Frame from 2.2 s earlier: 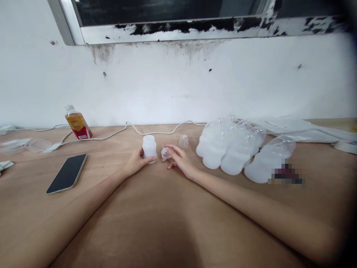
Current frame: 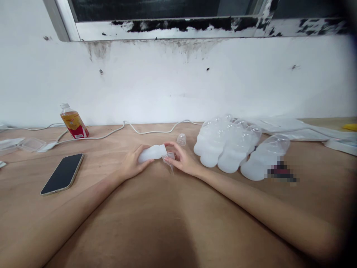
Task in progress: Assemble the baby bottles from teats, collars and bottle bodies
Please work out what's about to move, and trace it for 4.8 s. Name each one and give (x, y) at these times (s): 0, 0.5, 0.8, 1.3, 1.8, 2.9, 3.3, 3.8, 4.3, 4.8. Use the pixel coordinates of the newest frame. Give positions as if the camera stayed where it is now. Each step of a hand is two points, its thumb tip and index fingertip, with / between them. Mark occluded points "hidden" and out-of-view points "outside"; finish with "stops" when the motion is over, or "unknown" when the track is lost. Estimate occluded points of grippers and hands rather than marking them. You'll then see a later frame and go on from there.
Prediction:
frosted baby bottle body: (152, 153) (151, 153) (152, 156) (152, 155) (152, 155) (155, 158) (156, 158) (146, 148) (145, 147) (148, 150)
translucent screw collar: (168, 153) (166, 150) (167, 153) (167, 153) (166, 151) (166, 158) (168, 156) (157, 142) (155, 139) (158, 144)
clear silicone teat: (172, 155) (172, 150) (172, 152) (172, 151) (172, 150) (173, 153) (173, 155) (161, 138) (159, 135) (163, 140)
clear dome cap: (181, 139) (181, 139) (181, 139) (181, 139) (181, 139) (181, 139) (181, 139) (173, 142) (166, 148) (168, 145)
left hand: (153, 160)/(151, 148) (152, 159)/(151, 148) (154, 163)/(154, 150) (155, 162)/(154, 149) (154, 162)/(153, 149) (149, 162)/(153, 154) (154, 164)/(152, 155) (150, 153)/(145, 148) (149, 152)/(144, 146) (151, 155)/(146, 149)
right hand: (166, 160)/(164, 146) (168, 155)/(163, 146) (167, 152)/(163, 150) (168, 154)/(167, 148) (171, 149)/(167, 143) (164, 152)/(169, 156) (174, 143)/(169, 147) (172, 147)/(170, 137) (169, 144)/(166, 144) (173, 141)/(172, 141)

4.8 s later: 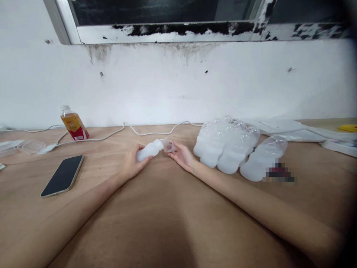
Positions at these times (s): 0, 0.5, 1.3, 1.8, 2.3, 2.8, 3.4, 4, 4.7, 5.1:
frosted baby bottle body: (148, 151) (150, 155) (152, 166) (173, 155) (189, 147) (195, 148) (194, 149) (194, 149) (148, 157) (148, 165)
translucent screw collar: (158, 145) (162, 149) (166, 151) (179, 143) (190, 136) (196, 136) (196, 137) (196, 137) (159, 157) (156, 166)
clear silicone teat: (163, 141) (167, 146) (171, 147) (182, 137) (191, 129) (197, 129) (198, 130) (198, 130) (166, 159) (162, 166)
clear dome cap: (168, 146) (167, 146) (172, 147) (183, 138) (190, 131) (197, 131) (198, 131) (198, 131) (165, 159) (163, 166)
left hand: (151, 156)/(146, 151) (153, 160)/(148, 155) (150, 154)/(158, 161) unknown
right hand: (173, 142)/(172, 143) (169, 146)/(168, 142) (166, 151)/(163, 145) (154, 192)/(142, 185) (159, 227)/(143, 210) (160, 227)/(143, 210) (178, 184)/(167, 173) (179, 185)/(167, 174) (161, 160)/(159, 151) (156, 170)/(156, 161)

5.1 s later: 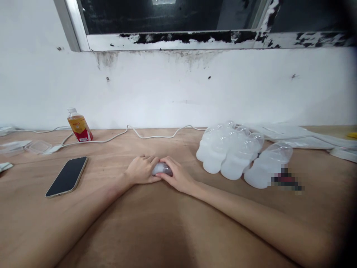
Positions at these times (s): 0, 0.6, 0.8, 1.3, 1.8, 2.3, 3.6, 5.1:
frosted baby bottle body: (151, 168) (139, 160) (128, 154) (131, 155) (141, 161) (140, 162) (140, 162) (127, 143)
translucent screw collar: (158, 170) (148, 159) (136, 153) (138, 154) (154, 162) (153, 162) (152, 161) (159, 160)
clear silicone teat: (165, 170) (156, 159) (143, 151) (144, 154) hidden hidden (159, 160) (164, 159)
clear dome cap: (166, 170) (169, 162) (177, 152) (178, 146) (180, 147) stops
left hand: (162, 176)/(158, 165) (158, 171)/(151, 160) (143, 160)/(136, 153) (144, 161)/(136, 153) (154, 166)/(153, 157) (155, 166)/(152, 156) (151, 166)/(150, 155) (162, 168)/(162, 152)
right hand: (158, 173)/(158, 164) (163, 170)/(158, 158) (173, 159)/(171, 150) (173, 146)/(174, 141) (152, 157)/(152, 161) (153, 159)/(151, 158) (158, 159)/(156, 156) (165, 160)/(161, 154)

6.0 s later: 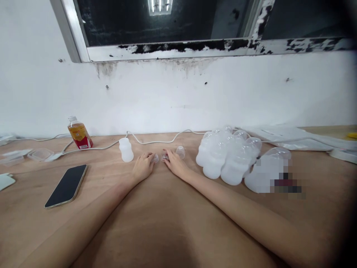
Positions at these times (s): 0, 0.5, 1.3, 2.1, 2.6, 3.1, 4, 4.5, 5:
clear dome cap: (180, 152) (180, 152) (188, 150) hidden hidden hidden (193, 152) stops
frosted baby bottle body: (214, 165) (214, 165) (214, 165) (171, 174) (154, 169) (142, 169) (150, 172) (151, 173) (143, 174)
clear dome cap: hidden hidden hidden (180, 156) (168, 156) (180, 153) (184, 153) stops
translucent screw collar: hidden hidden hidden (176, 162) (162, 160) (152, 157) (161, 169) (162, 170) (158, 167)
clear silicone teat: hidden hidden hidden hidden (167, 155) (158, 150) (165, 164) (166, 167) (164, 163)
left hand: (154, 161)/(157, 155) (154, 162)/(157, 153) (154, 161)/(156, 153) (178, 169)/(174, 152) (173, 166)/(167, 154) (162, 159)/(156, 153) (168, 178)/(165, 160) (165, 180)/(166, 162) (163, 181)/(163, 158)
right hand: (165, 159)/(162, 150) (163, 158)/(162, 150) (182, 152)/(178, 148) (175, 160)/(181, 160) (162, 162)/(162, 156) (180, 155)/(179, 150) (159, 166)/(161, 171) (162, 170)/(158, 166) (165, 155)/(165, 156)

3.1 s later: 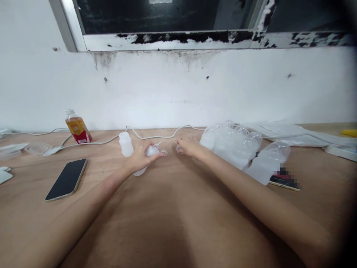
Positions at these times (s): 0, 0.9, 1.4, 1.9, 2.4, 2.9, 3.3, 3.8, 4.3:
frosted baby bottle body: (126, 144) (126, 144) (126, 144) (126, 144) (126, 144) (126, 144) (122, 139) (118, 138) (121, 143)
frosted baby bottle body: (143, 163) (151, 166) (151, 167) (143, 168) (139, 159) (139, 145) (139, 143) (133, 144) (133, 143)
translucent screw collar: (153, 151) (162, 163) (162, 165) (158, 161) (166, 154) (162, 175) (161, 176) (161, 176) (163, 171)
clear silicone teat: (158, 144) (166, 158) (166, 161) (165, 158) (172, 152) (163, 171) (163, 171) (163, 171) hidden
left hand: (163, 154)/(157, 148) (168, 172)/(165, 154) (166, 174)/(166, 156) (164, 175)/(163, 152) (157, 160)/(152, 146) (145, 143)/(138, 132) (142, 147)/(144, 134) (136, 146)/(136, 132) (171, 179)/(171, 154)
right hand: (180, 150)/(179, 145) (160, 160)/(161, 165) (163, 164)/(158, 160) (166, 149)/(166, 150) (171, 155)/(168, 153) (155, 176)/(161, 170) (159, 172)/(161, 171) (160, 171)/(160, 172) (162, 170)/(157, 167)

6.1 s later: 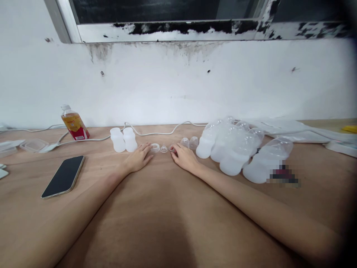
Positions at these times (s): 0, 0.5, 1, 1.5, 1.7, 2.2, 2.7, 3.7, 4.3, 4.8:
frosted baby bottle with collar and teat: (205, 146) (205, 146) (205, 146) (205, 146) (205, 146) (189, 146) (160, 161) (156, 160) stops
clear dome cap: (210, 129) (210, 129) (210, 129) (210, 129) (210, 129) (193, 132) (169, 153) (167, 154) (197, 151) (197, 151)
left hand: (153, 156)/(154, 146) (153, 156)/(155, 147) (108, 123)/(107, 116) (114, 130)/(120, 133) (115, 130)/(120, 133) (129, 125)/(134, 122) (169, 162)/(164, 153) (165, 166)/(162, 151) (166, 175)/(164, 151) (165, 172)/(164, 148)
right hand: (173, 153)/(171, 150) (172, 153)/(169, 151) (173, 153)/(171, 150) (173, 153)/(171, 149) (183, 139)/(180, 134) (184, 136)/(186, 129) (163, 153)/(163, 152) (167, 148)/(168, 152) (161, 167)/(160, 162) (159, 163)/(160, 162)

